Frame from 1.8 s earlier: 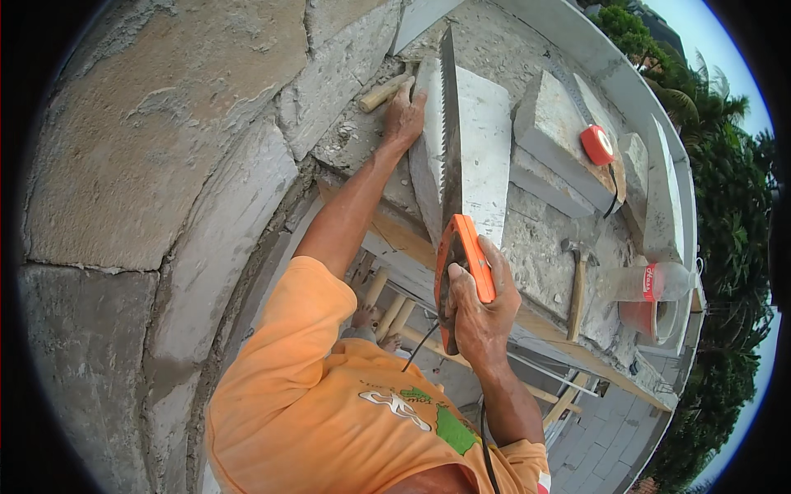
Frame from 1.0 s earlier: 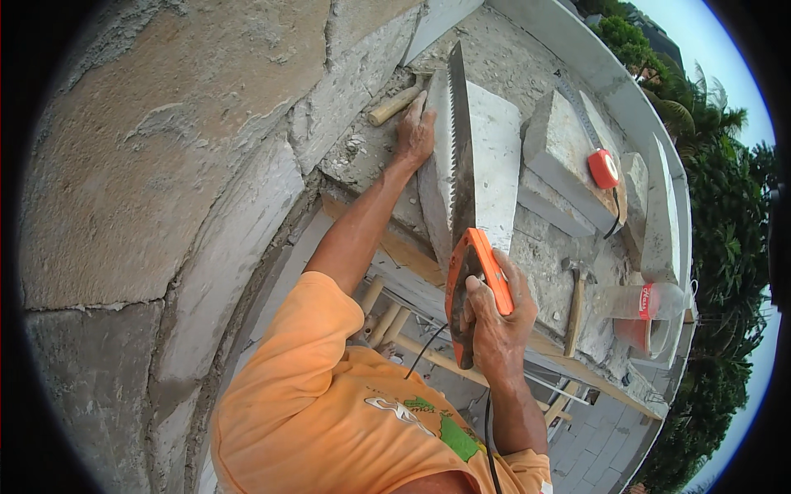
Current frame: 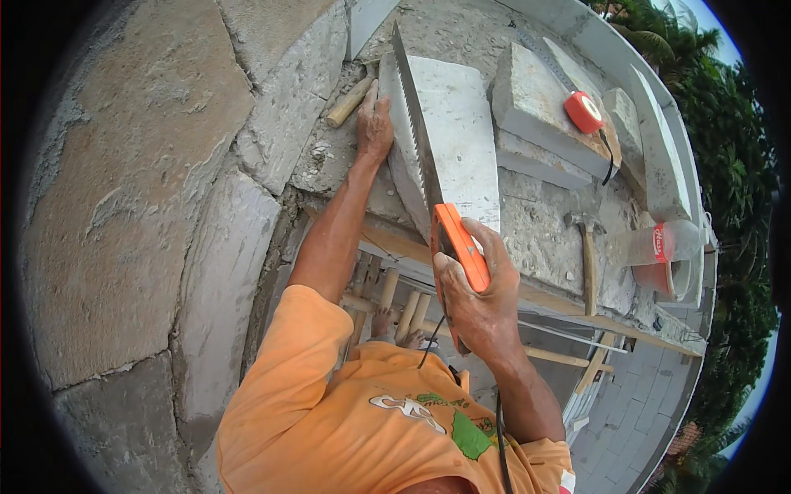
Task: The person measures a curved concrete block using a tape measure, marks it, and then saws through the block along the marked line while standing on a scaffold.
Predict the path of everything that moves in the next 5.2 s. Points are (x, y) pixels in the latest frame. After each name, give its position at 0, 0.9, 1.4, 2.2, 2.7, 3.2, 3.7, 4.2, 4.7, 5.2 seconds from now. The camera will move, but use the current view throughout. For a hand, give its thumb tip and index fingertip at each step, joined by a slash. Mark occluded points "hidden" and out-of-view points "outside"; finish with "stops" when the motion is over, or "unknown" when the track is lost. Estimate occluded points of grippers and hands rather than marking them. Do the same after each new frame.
hand saw with orange handle: (434, 194) (434, 191) (434, 198) (427, 157) (431, 166) (434, 195) (436, 201) (429, 203) (428, 176) (423, 180)
right hand: (447, 261)/(465, 223) (453, 262)/(470, 230) (450, 265)/(464, 230) (443, 218)/(456, 195) (449, 225)/(461, 201) (451, 262)/(466, 237) (457, 265)/(472, 233) (440, 275)/(463, 234) (435, 238)/(457, 206) (436, 242)/(456, 208)

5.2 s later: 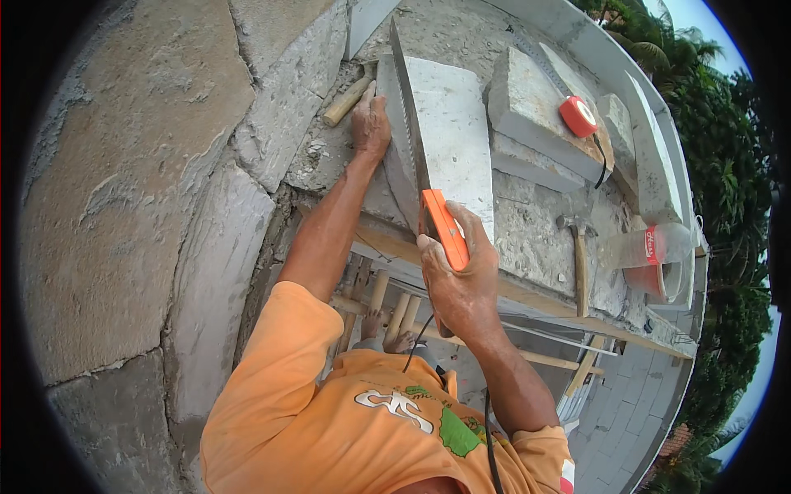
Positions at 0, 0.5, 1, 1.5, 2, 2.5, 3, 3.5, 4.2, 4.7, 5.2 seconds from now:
hand saw with orange handle: (423, 178) (435, 211) (428, 206) (431, 201) (427, 223) (429, 236) (426, 170) (422, 175) (432, 195) (423, 219) (432, 263)
right hand: (435, 239)/(455, 207) (448, 276)/(464, 249) (438, 277)/(461, 242) (442, 266)/(459, 233) (443, 299)/(466, 263) (441, 317)/(467, 279) (435, 231)/(453, 207) (440, 242)/(455, 211) (443, 273)/(457, 249) (432, 297)/(454, 262) (439, 355)/(462, 321)

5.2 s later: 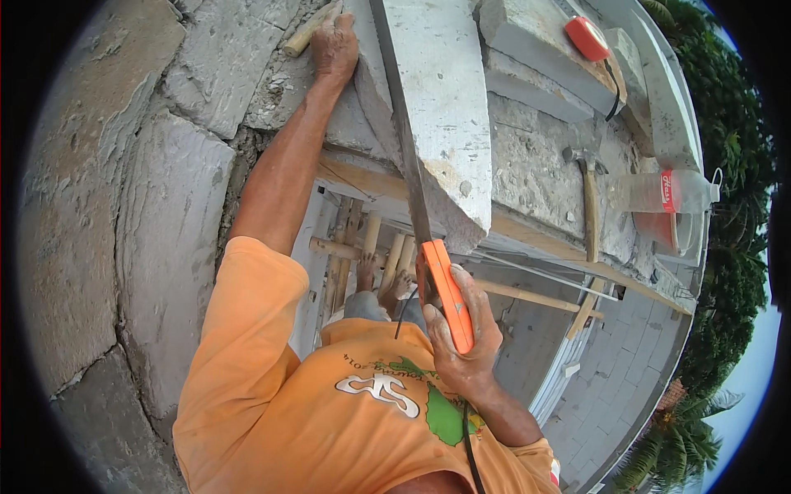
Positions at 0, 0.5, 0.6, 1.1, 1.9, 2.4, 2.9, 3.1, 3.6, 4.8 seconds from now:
hand saw with orange handle: (417, 200) (411, 188) (409, 155) (406, 164) (404, 184) (409, 204) (407, 201) (396, 188) (410, 218) (467, 153)
small hand tool with thick wooden handle: (310, 28) (310, 28) (310, 28) (310, 28) (310, 28) (310, 28) (310, 28) (310, 28) hidden outside
left hand: (346, 24)/(349, 15) (346, 21)/(349, 13) (347, 22)/(350, 13) (350, 20)/(349, 11) (342, 25)/(346, 17) (339, 21)/(345, 12) (331, 21)/(336, 16) (330, 17)/(332, 13) (338, 24)/(343, 17) outside
right hand: (432, 314)/(458, 271) (420, 302)/(447, 256) (415, 260)/(446, 210) (418, 272)/(438, 234) (416, 291)/(440, 251) (414, 314)/(438, 274) (415, 308)/(443, 267) (399, 303)/(420, 259) (422, 333)/(440, 297) (469, 313)/(501, 273)

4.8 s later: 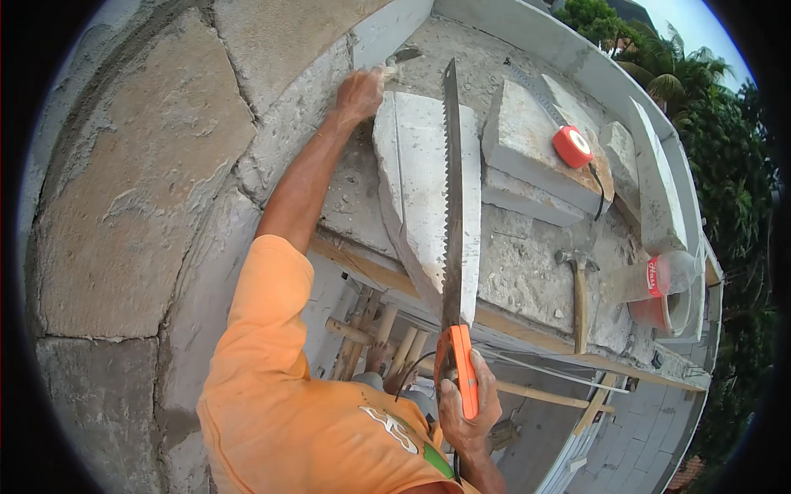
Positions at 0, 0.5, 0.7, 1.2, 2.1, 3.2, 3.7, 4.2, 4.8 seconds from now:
hand saw with orange handle: (454, 259) (414, 265) (421, 271) (428, 275) (418, 261) (423, 309) (418, 300) (422, 308) (417, 277)
small hand tool with thick wooden handle: (391, 67) (387, 91) (419, 96) stops
left hand: (373, 89)/(371, 74) (396, 109)/(392, 81) (388, 103)/(384, 84) (373, 111)/(370, 99) (376, 127)/(372, 115) (376, 121)/(379, 112) (373, 121)/(377, 114) (371, 120)/(374, 113) (370, 120)/(367, 109)
right hand: (445, 385)/(474, 355) (421, 379)/(447, 346) (420, 386)/(447, 355) (438, 388)/(464, 355) (433, 349)/(450, 315) (427, 398)/(446, 371) (423, 389)/(441, 359) (433, 399)/(450, 373) (420, 380)/(438, 347)

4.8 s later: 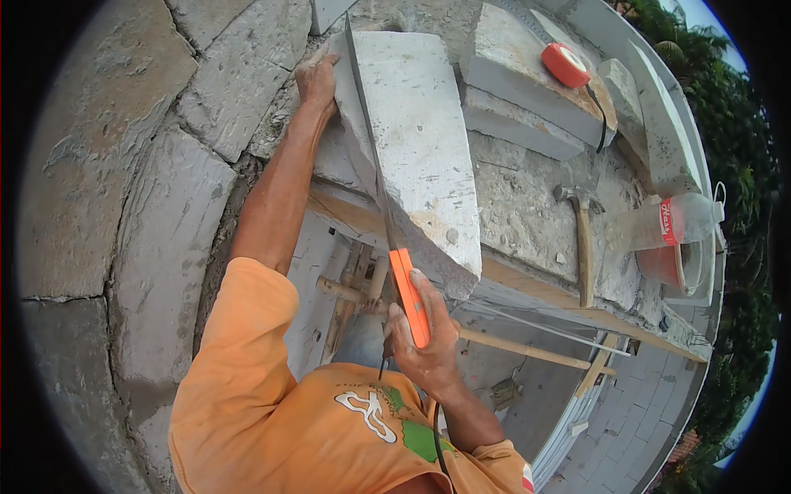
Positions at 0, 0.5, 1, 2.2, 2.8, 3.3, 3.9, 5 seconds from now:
hand saw with orange handle: (387, 209) (365, 189) (377, 205) (380, 246) (382, 254) (376, 213) (368, 193) (378, 218)
right hand: (395, 335)/(415, 294) (371, 296)/(394, 252) (378, 315)/(399, 275) (384, 358)/(401, 330) (385, 351)/(404, 322) (383, 326)/(402, 292) (374, 304)/(397, 265) (384, 318)/(405, 280)

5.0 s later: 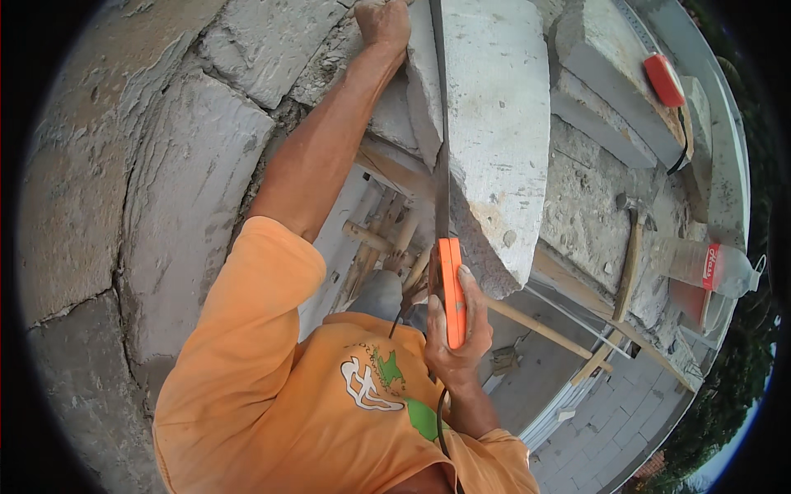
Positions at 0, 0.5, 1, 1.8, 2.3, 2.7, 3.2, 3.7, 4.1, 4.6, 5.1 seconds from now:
hand saw with orange handle: (442, 195) (443, 180) (440, 164) (435, 145) (439, 197) (437, 211) (439, 223) (435, 179) (441, 178) (587, 242) (610, 220)
right hand: (433, 305)/(464, 272) (433, 290)/(464, 257) (421, 282)/(456, 242) (415, 242)/(447, 200) (420, 295)/(453, 260) (415, 313)/(447, 275) (418, 334)/(454, 303) (413, 301)/(448, 259) (411, 294)/(446, 256) (500, 394)/(558, 375) (536, 333)/(569, 325)

